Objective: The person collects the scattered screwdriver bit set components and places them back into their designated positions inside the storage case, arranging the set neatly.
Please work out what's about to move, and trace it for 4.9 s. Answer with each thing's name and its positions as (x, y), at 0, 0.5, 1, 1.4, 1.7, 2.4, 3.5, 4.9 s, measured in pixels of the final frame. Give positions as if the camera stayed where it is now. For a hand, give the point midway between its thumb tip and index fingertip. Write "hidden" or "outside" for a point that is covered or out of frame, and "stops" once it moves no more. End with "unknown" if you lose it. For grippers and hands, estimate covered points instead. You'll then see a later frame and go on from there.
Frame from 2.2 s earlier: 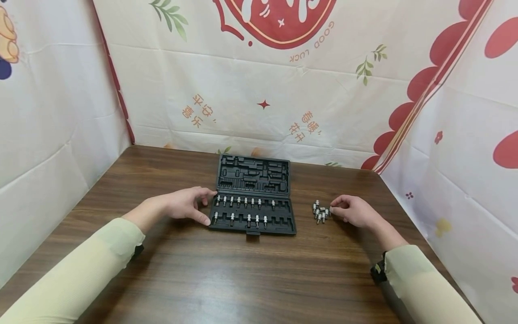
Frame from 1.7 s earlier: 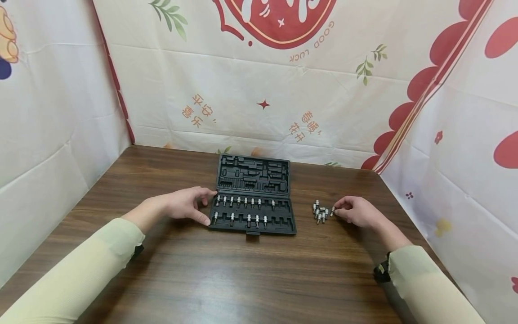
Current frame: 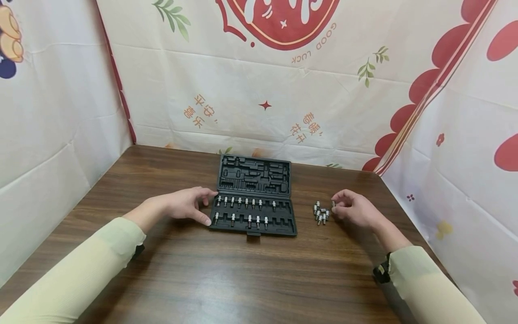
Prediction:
silver socket screwdriver bit: (333, 204) (328, 196) (317, 193) (308, 191) (301, 189) (285, 190) (268, 203) (268, 204)
right hand: (340, 205) (335, 198) (324, 196) (315, 194) (308, 193) (292, 194) (275, 204) (276, 203)

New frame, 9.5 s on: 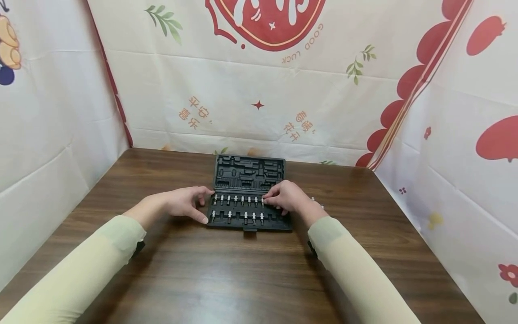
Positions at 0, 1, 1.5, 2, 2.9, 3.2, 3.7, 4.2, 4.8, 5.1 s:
right hand: (272, 202) (272, 200) (279, 199) (305, 193) (334, 209) (332, 210) (332, 209) (333, 212) (337, 212) (337, 205)

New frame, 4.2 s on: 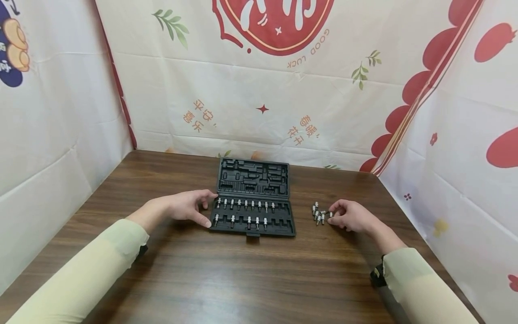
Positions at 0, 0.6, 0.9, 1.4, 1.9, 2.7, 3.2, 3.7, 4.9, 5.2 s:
silver socket screwdriver bit: (330, 215) (333, 216) (333, 210) (327, 200) (316, 194) (299, 192) (290, 193) (283, 199) (280, 206) (280, 206)
right hand: (338, 218) (341, 217) (341, 211) (334, 201) (323, 196) (306, 193) (297, 194) (291, 200) (290, 206) (290, 206)

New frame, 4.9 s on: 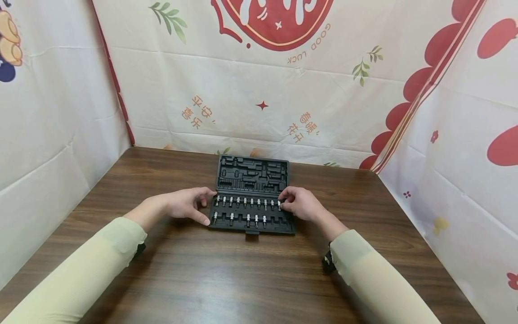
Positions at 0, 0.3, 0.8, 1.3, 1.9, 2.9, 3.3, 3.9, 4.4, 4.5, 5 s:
right hand: (289, 203) (289, 203) (288, 202) (288, 201) (294, 194) (332, 205) (331, 214) stops

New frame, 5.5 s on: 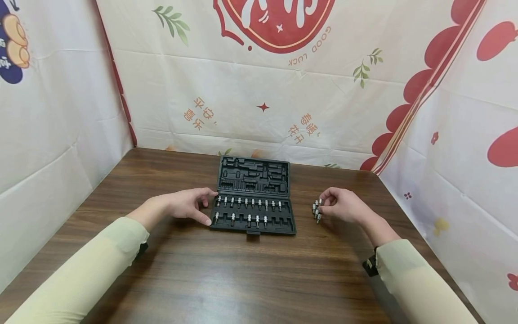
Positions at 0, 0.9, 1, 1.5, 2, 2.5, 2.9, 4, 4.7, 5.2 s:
silver socket screwdriver bit: (321, 202) (302, 193) (300, 193) (290, 199) (287, 203) stops
right hand: (328, 206) (310, 196) (308, 197) (298, 201) (295, 206) (296, 204) (296, 205) (302, 203) (322, 203) (327, 215)

